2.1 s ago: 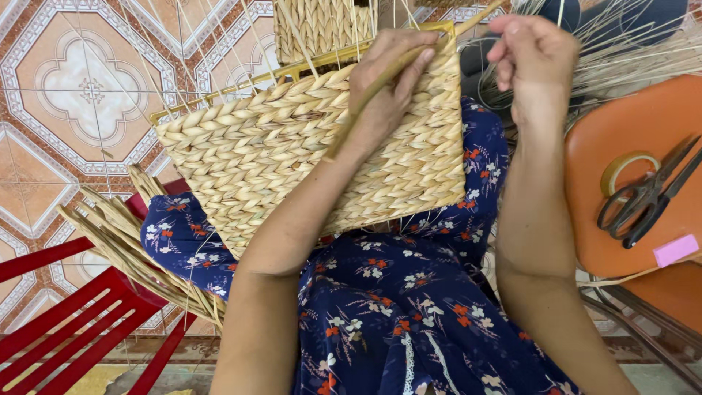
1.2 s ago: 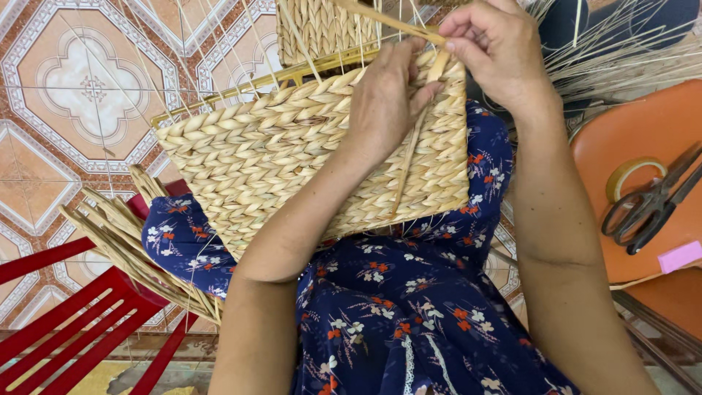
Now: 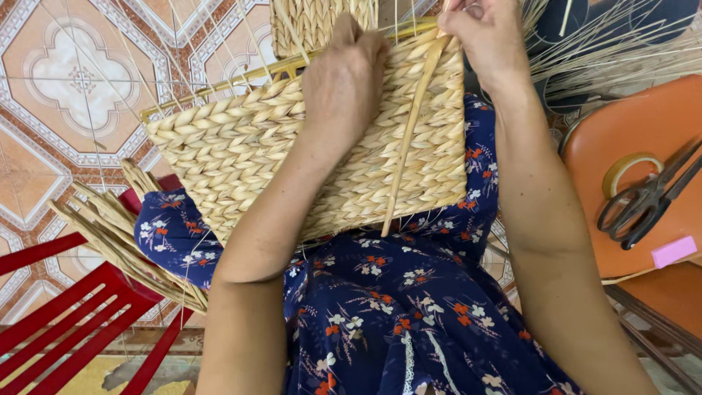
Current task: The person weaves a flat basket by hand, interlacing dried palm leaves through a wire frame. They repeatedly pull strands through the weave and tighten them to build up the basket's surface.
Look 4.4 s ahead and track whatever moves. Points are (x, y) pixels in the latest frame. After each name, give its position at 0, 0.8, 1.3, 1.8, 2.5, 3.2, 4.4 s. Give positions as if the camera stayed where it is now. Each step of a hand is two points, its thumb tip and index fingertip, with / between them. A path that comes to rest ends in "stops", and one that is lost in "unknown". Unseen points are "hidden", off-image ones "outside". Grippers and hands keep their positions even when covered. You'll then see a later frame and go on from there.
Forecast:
flat woven basket on wire frame: (316, 146) (317, 153) (316, 152) (316, 153) (313, 153) (311, 147) (356, 115)
dried palm leaf strand: (410, 129) (406, 15) (315, 19) (318, 22) (341, 56) (361, 85) (350, 109)
dried palm leaf strand: hidden hidden hidden hidden (392, 14) (366, 45) (364, 39)
left hand: (392, 56)/(386, 42) (389, 19)/(407, 21) (409, 50)/(410, 35) (396, 93)/(383, 50) (389, 27)/outside (342, 52)/(337, 57) (106, 230)/(111, 227)
right hand: (441, 22)/(445, 16) (435, 31)/(439, 25) (424, 32)/(418, 28) (423, 29)/(425, 28) (414, 28)/(415, 21) (401, 32)/(402, 23) (491, 78)/(492, 73)

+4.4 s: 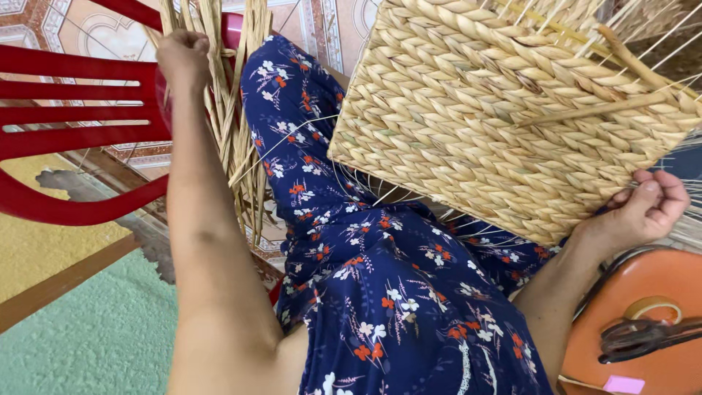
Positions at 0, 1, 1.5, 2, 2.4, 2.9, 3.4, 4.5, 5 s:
flat woven basket on wire frame: (499, 121) (502, 126) (508, 126) (487, 127) (507, 135) (502, 130) (508, 131) (504, 131) (509, 127)
dried palm leaf strand: (592, 110) (592, 110) (592, 110) (592, 110) (592, 110) (592, 110) (540, 166) (689, 67) (639, 48)
long dried palm leaf strand: hidden (143, 90) (224, 85) (329, 78) (441, 71) (426, 60) (386, 120) (351, 128) (367, 138)
left hand: (200, 40)/(205, 40) outside unknown
right hand: (654, 182)/(660, 179) (660, 186)/(668, 181) (657, 190)/(666, 187) (661, 179)/(668, 173) (682, 110)/(692, 93) (676, 136)/(689, 141) (684, 119)/(684, 122) (668, 96)/(679, 95) (664, 88)/(669, 82)

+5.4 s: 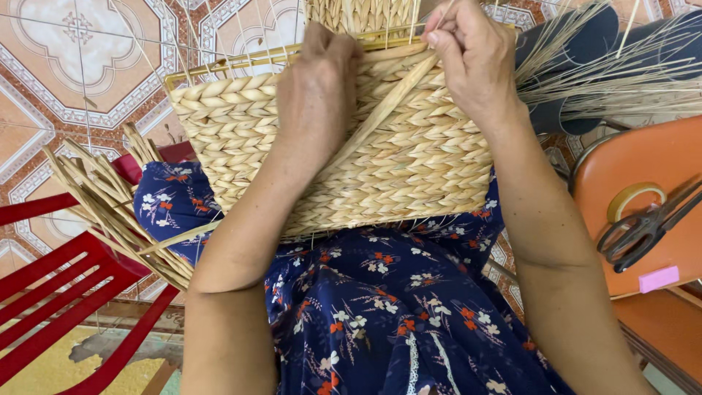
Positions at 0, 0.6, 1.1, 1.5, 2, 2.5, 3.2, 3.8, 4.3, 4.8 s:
dried palm leaf strand: (392, 52) (336, 60) (378, 84) (415, 18) (406, 79) (406, 86) hidden hidden hidden hidden
long dried palm leaf strand: (346, 148) (218, 218) (209, 92) (270, 85) (351, 17) (183, 108) (183, 151) (197, 156) (217, 177) (214, 169)
left hand: (356, 53)/(357, 43) (406, 81)/(414, 56) (379, 52)/(368, 23) (408, 27)/(408, 29) (339, 30)/outside (329, 53)/(319, 49) (356, 38)/(354, 26) (385, 38)/(373, 35) (353, 64)/(334, 55) (300, 110)/(288, 90)
right hand: (438, 29)/(439, 29) (435, 28)/(432, 23) (416, 38)/(420, 29) (435, 29)/(432, 22) (406, 27)/(404, 27) (414, 27)/(417, 25) (382, 49)/(382, 42) (406, 28)/(403, 18) (392, 42)/(388, 36) (409, 31)/(417, 18)

